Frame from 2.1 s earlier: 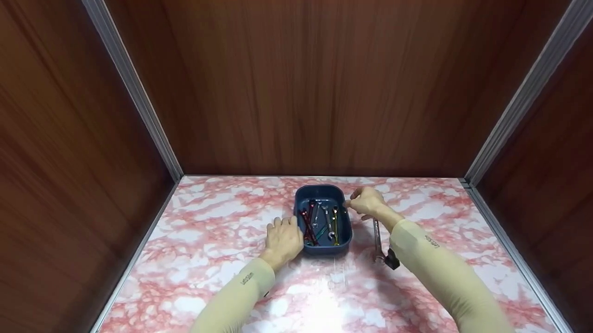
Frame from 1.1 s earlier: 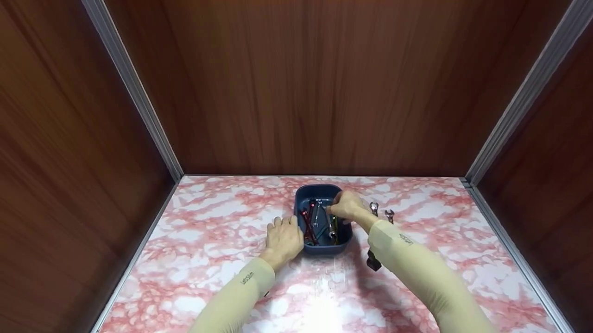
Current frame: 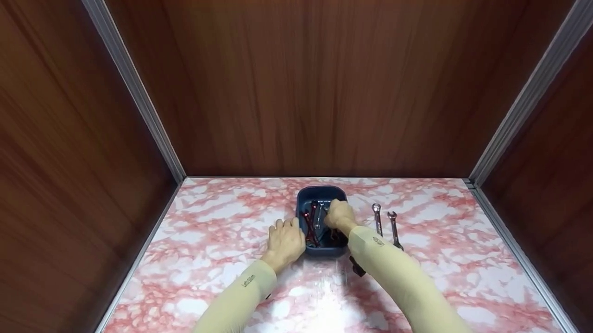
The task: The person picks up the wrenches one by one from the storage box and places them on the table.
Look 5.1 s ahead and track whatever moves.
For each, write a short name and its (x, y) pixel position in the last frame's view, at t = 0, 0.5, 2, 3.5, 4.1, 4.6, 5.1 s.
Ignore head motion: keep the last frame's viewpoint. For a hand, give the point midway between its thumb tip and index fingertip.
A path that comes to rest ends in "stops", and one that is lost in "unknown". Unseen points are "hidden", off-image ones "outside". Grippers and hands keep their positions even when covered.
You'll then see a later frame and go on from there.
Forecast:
small silver open-end wrench: hidden hidden (328, 219) (334, 204) (345, 202) (354, 201) (368, 204)
right hand: (336, 215) (334, 214) (331, 215) (337, 201) (348, 199) (358, 198) (370, 200)

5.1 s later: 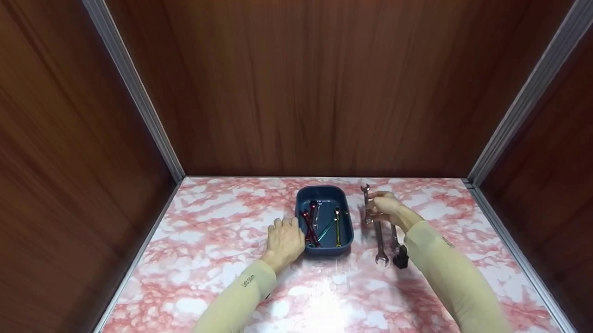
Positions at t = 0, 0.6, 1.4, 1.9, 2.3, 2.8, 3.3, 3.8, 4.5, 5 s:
small silver open-end wrench: (367, 203) (383, 211) (391, 220) (396, 224) (403, 227) (409, 232) (411, 232) stops
right hand: (369, 200) (385, 207) (395, 217) (400, 222) (407, 223) (414, 228) (417, 229) (420, 231) (420, 227) (416, 221)

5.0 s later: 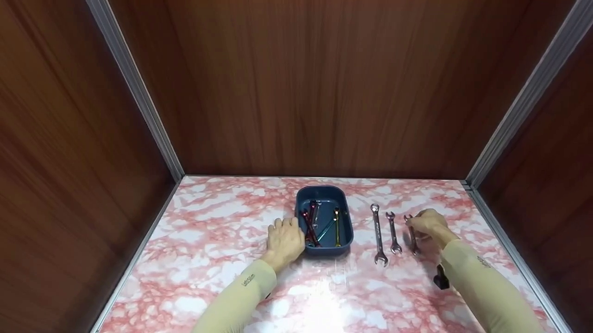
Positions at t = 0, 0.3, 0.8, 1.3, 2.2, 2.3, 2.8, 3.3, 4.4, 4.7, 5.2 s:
right hand: (415, 222) (405, 221) (395, 217) (385, 212) (359, 203) (356, 202) (346, 202) (337, 204) (319, 218) stops

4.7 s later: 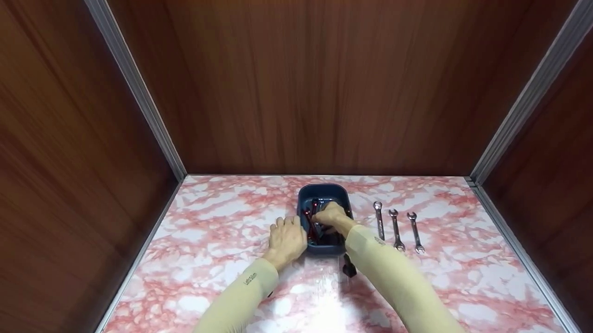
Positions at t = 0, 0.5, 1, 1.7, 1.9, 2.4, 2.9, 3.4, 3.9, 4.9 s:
red combination wrench: (312, 227) (312, 227) (313, 226) (314, 225) (318, 223) (326, 220) (331, 216) (339, 214) (347, 209) (363, 208)
right hand: (321, 217) (320, 220) (321, 221) (322, 220) (324, 217) (328, 212) (335, 209) (341, 204) (348, 202) (365, 202)

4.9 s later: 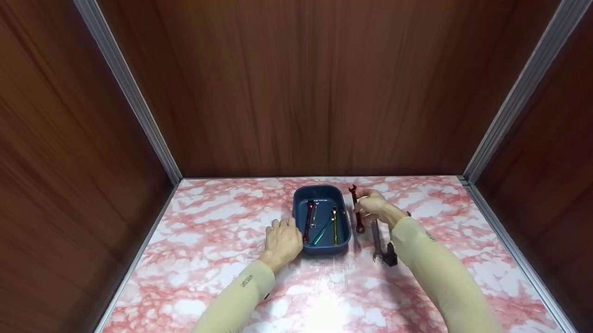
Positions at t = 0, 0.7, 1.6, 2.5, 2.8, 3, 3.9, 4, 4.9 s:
red combination wrench: (357, 208) (364, 212) (393, 218) (414, 227) (421, 230) (424, 233) (428, 234) stops
right hand: (360, 202) (367, 205) (394, 212) (416, 220) (424, 223) (428, 225) (434, 230) stops

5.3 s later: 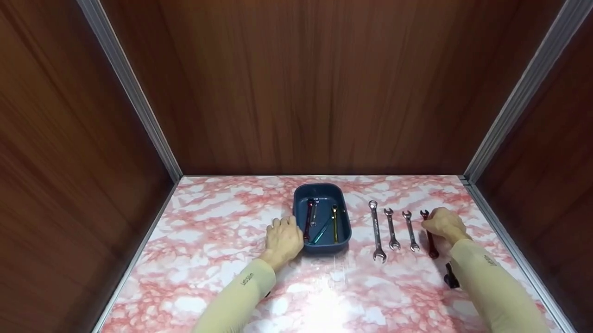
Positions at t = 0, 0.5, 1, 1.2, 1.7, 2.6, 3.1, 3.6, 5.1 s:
left hand: (300, 223) (300, 223) (300, 223) (300, 223) (300, 223) (300, 223) (300, 223) (300, 223) (321, 217)
right hand: (433, 223) (418, 214) (406, 208) (399, 207) (385, 205) (361, 210) (354, 210) stops

